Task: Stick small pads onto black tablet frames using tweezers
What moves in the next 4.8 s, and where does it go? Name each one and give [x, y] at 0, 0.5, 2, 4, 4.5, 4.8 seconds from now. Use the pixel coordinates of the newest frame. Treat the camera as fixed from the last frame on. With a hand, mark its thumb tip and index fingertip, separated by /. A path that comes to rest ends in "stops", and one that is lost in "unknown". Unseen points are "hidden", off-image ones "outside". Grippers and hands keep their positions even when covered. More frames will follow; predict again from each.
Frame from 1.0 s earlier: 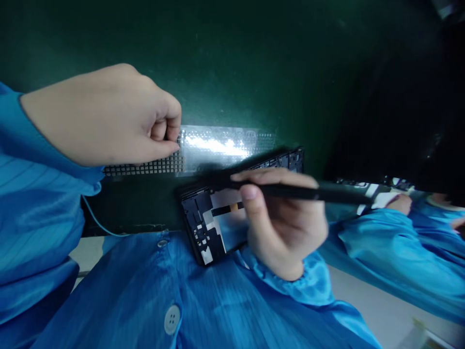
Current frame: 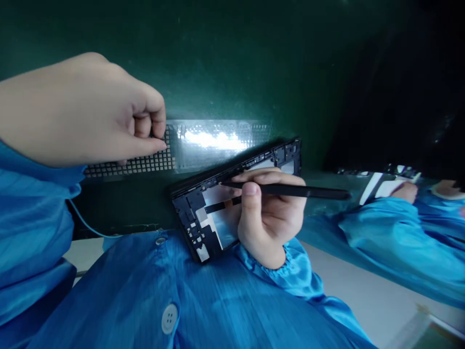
black tweezers: [289, 190] [235, 121] [233, 126] [280, 117] [348, 230] [351, 233]
black tablet frame: [234, 201] [234, 201] [234, 201] [234, 201] [245, 195] [265, 206]
left hand: [170, 141]/[143, 134] [171, 139]/[147, 138] [166, 139]/[149, 140] [153, 121]/[136, 126] [227, 227]/[209, 166] unknown
right hand: [249, 186]/[257, 182] [193, 159]/[197, 147] [193, 161]/[196, 150] [243, 141]/[242, 142] [318, 218]/[319, 218] [310, 219]/[323, 218]

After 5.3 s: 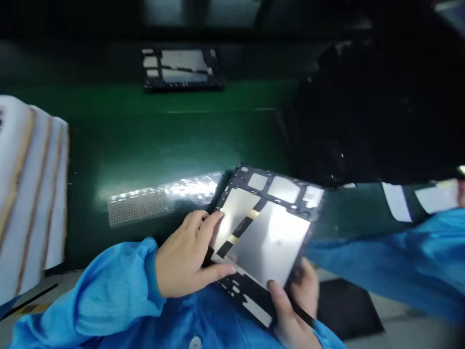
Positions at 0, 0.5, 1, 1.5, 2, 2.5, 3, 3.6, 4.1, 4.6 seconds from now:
black tweezers: [302, 313] [112, 76] [181, 122] [330, 222] [167, 169] [168, 172] [204, 211] [167, 176] [170, 173] [211, 207]
black tablet frame: [262, 242] [63, 64] [44, 74] [44, 74] hidden hidden hidden hidden hidden hidden
black tablet frame: [182, 69] [182, 69] [159, 78] [222, 189] [211, 222] stops
left hand: [230, 258]/[221, 210] [90, 153]/[87, 147] [135, 145]/[142, 145] [189, 193]/[191, 190] [152, 187]/[152, 190] [156, 193]/[156, 196] [162, 194]/[157, 193] [159, 195]/[157, 193] [158, 195]/[156, 193] [163, 192]/[156, 193]
right hand: [262, 270]/[283, 244] [86, 54]/[96, 67] [171, 76]/[181, 84] [318, 210]/[294, 228] [158, 188]/[160, 179] [156, 189]/[162, 182] [192, 221]/[187, 216] [155, 193]/[162, 187] [161, 192]/[169, 185] [197, 216]/[191, 211]

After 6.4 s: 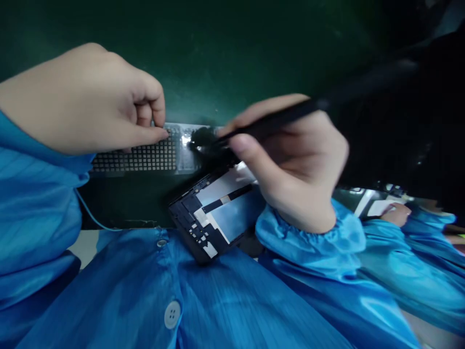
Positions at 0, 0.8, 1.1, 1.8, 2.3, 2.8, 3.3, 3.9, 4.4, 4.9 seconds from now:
black tweezers: [309, 107] [356, 128] [331, 143] [214, 111] [360, 189] [350, 206] [263, 264] hidden hidden hidden
black tablet frame: [232, 196] [232, 196] [232, 196] [232, 196] [244, 191] [242, 187] [261, 206] hidden hidden hidden
right hand: [224, 140]/[226, 132] [286, 126]/[294, 128] [277, 144]/[279, 141] [171, 145]/[178, 134] [324, 184]/[323, 184] [307, 198]/[314, 195] [257, 251]/[264, 246] unknown

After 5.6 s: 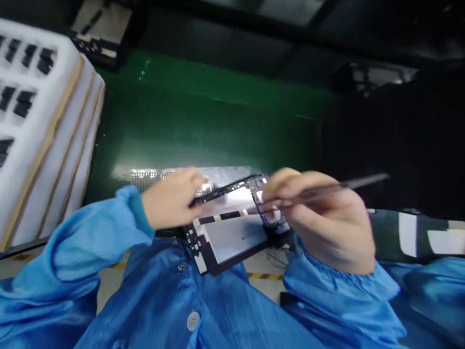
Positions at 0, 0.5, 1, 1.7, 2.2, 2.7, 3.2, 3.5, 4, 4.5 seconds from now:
black tweezers: [331, 190] [212, 166] [236, 175] [243, 201] [240, 197] [242, 189] [242, 197] [240, 201] [227, 174] [213, 170]
black tablet frame: [236, 223] [228, 214] stops
left hand: [213, 183]/[205, 177] [187, 175]/[181, 181] [190, 175]/[179, 180] [194, 176]/[179, 181] [192, 173]/[179, 180] [190, 176]/[179, 181] [190, 178]/[181, 182] [189, 178]/[179, 181] [195, 175]/[181, 180] [195, 174]/[182, 180]
right hand: [279, 204]/[275, 194] [197, 180]/[195, 177] [215, 185]/[215, 180] [221, 207]/[221, 196] [220, 203]/[220, 195] [212, 198]/[211, 187] [224, 203]/[227, 192] [218, 205]/[219, 195] [204, 190]/[203, 182] [195, 182]/[197, 178]

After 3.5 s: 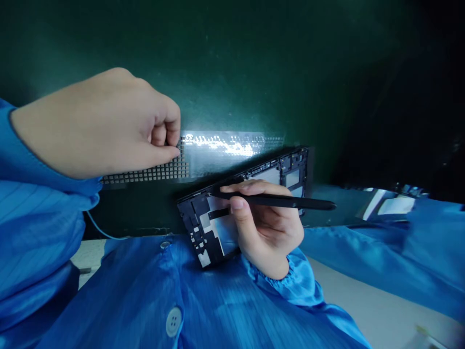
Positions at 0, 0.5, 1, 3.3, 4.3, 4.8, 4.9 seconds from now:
black tweezers: [276, 201] [274, 152] [234, 137] [372, 157] [393, 142] [373, 174] [383, 161]
left hand: [181, 148]/[159, 148] [193, 146]/[163, 149] [195, 145]/[164, 148] [190, 149]/[162, 149] [193, 152]/[164, 152] unknown
right hand: [229, 197]/[238, 187] [212, 177]/[213, 165] [193, 160]/[196, 151] [257, 169]/[262, 159] [320, 141]/[327, 144] [290, 166]/[297, 160] [281, 165]/[285, 154]

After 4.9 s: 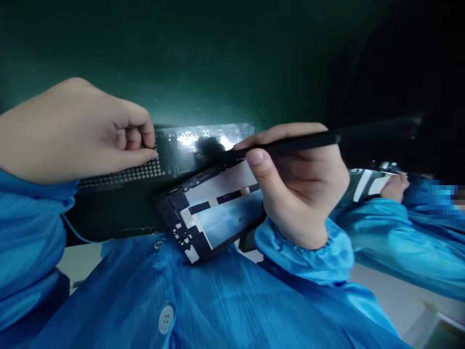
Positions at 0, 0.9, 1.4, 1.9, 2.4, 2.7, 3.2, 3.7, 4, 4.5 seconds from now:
black tweezers: [323, 139] [345, 186] [328, 218] [264, 260] [277, 245] [292, 227] hidden hidden [179, 92] [211, 78]
black tablet frame: [218, 200] [229, 197] [235, 194] [243, 207] outside hidden outside outside outside hidden
black tablet frame: hidden hidden hidden outside outside outside outside [228, 210] [220, 218] [220, 218]
left hand: [157, 153]/[139, 149] [206, 201]/[172, 168] [218, 222]/[200, 161] [241, 231]/[225, 174] unknown
right hand: [243, 153]/[245, 142] [317, 184]/[315, 185] [289, 210]/[297, 209] [251, 251]/[260, 236] unknown

